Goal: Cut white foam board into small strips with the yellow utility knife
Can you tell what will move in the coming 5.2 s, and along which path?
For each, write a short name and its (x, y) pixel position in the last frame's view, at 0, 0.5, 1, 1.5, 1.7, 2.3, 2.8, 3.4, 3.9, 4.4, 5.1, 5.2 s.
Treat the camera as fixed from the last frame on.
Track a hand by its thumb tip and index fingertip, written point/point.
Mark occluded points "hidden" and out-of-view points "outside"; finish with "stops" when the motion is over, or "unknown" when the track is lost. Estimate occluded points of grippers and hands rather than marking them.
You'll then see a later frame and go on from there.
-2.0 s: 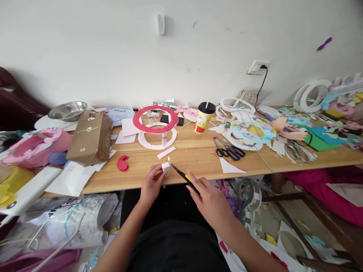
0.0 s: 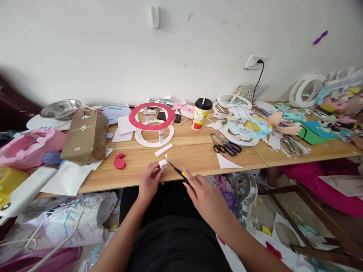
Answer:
yellow utility knife: (183, 175) (183, 175) (182, 174) (180, 178) (180, 179) (199, 152) (203, 155) stops
stack of white foam strips: (163, 164) (163, 165) (164, 165) (164, 165) (163, 165) (158, 170) (156, 179) (164, 187) (165, 196) (169, 203) (171, 206) (170, 208)
single white foam strip: hidden hidden hidden (169, 158) (176, 159) (176, 159) (171, 167) hidden hidden hidden hidden hidden
left hand: (163, 171)/(163, 165) (163, 171)/(163, 165) (164, 171)/(163, 166) (164, 172)/(163, 166) (164, 171)/(163, 165) (156, 169)/(158, 166) (155, 176)/(154, 177) (164, 185)/(160, 186) (167, 191)/(168, 184) (170, 197)/(171, 190) (172, 194)/(172, 192) (170, 193)/(171, 190)
right hand: (187, 183)/(184, 170) (188, 184)/(184, 170) (186, 182)/(182, 168) (183, 186)/(180, 174) (183, 187)/(180, 175) (203, 157)/(201, 150) (175, 171)/(169, 164) (167, 186)/(164, 183) (168, 195)/(167, 193) (174, 225)/(164, 184) (171, 226)/(171, 185) (170, 228)/(169, 189)

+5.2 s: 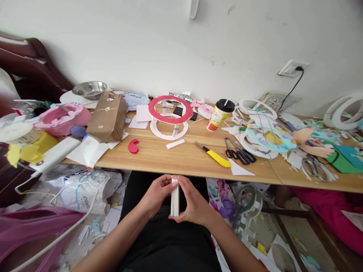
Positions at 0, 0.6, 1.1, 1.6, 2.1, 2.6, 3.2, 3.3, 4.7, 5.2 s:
stack of white foam strips: (175, 197) (178, 195) (180, 197) (174, 200) (175, 204) (175, 202) (175, 198) (175, 198) (178, 213) (177, 213)
left hand: (178, 183)/(178, 181) (181, 202)/(181, 196) (185, 206)/(183, 199) (179, 190)/(178, 190) (180, 195)/(173, 197) (181, 191)/(183, 189) (172, 176)/(183, 193) (171, 174)/(182, 194) (184, 191)/(186, 207) (183, 195)/(184, 205)
right hand: (172, 215)/(178, 179) (175, 211)/(181, 179) (175, 218)/(182, 177) (170, 218)/(177, 182) (169, 223)/(180, 187) (169, 218)/(179, 185) (169, 215)/(181, 180) (169, 215)/(181, 180) (185, 202)/(179, 197) (184, 201)/(174, 198)

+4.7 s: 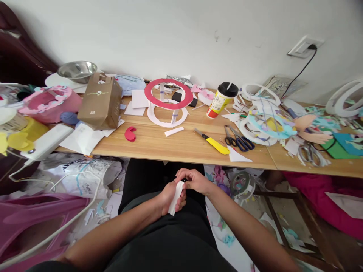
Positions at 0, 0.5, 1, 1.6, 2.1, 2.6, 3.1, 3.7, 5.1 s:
stack of white foam strips: (176, 198) (175, 197) (170, 193) (167, 190) (170, 191) (165, 191) (168, 189) (175, 183) (143, 123)
red and white foam ring frame: (168, 102) (168, 102) (168, 102) (170, 102) (148, 70) (140, 80) stops
black smartphone: (184, 99) (184, 99) (184, 99) (184, 99) (184, 99) (184, 99) (179, 99) (183, 102) (152, 113)
left hand: (181, 178)/(184, 192) (181, 181)/(182, 190) (174, 173)/(173, 191) (173, 173)/(169, 195) (173, 174)/(173, 197) (171, 175)/(168, 197) (173, 175)/(170, 196) (179, 172)/(175, 189) (146, 114)/(145, 121)
right hand: (183, 188)/(177, 183) (182, 186)/(172, 184) (171, 171)/(162, 156) (166, 111)/(167, 111) (156, 86)/(158, 87) (151, 90)/(150, 87) (181, 106)/(184, 98) (181, 106)/(186, 97) (154, 125)/(160, 108)

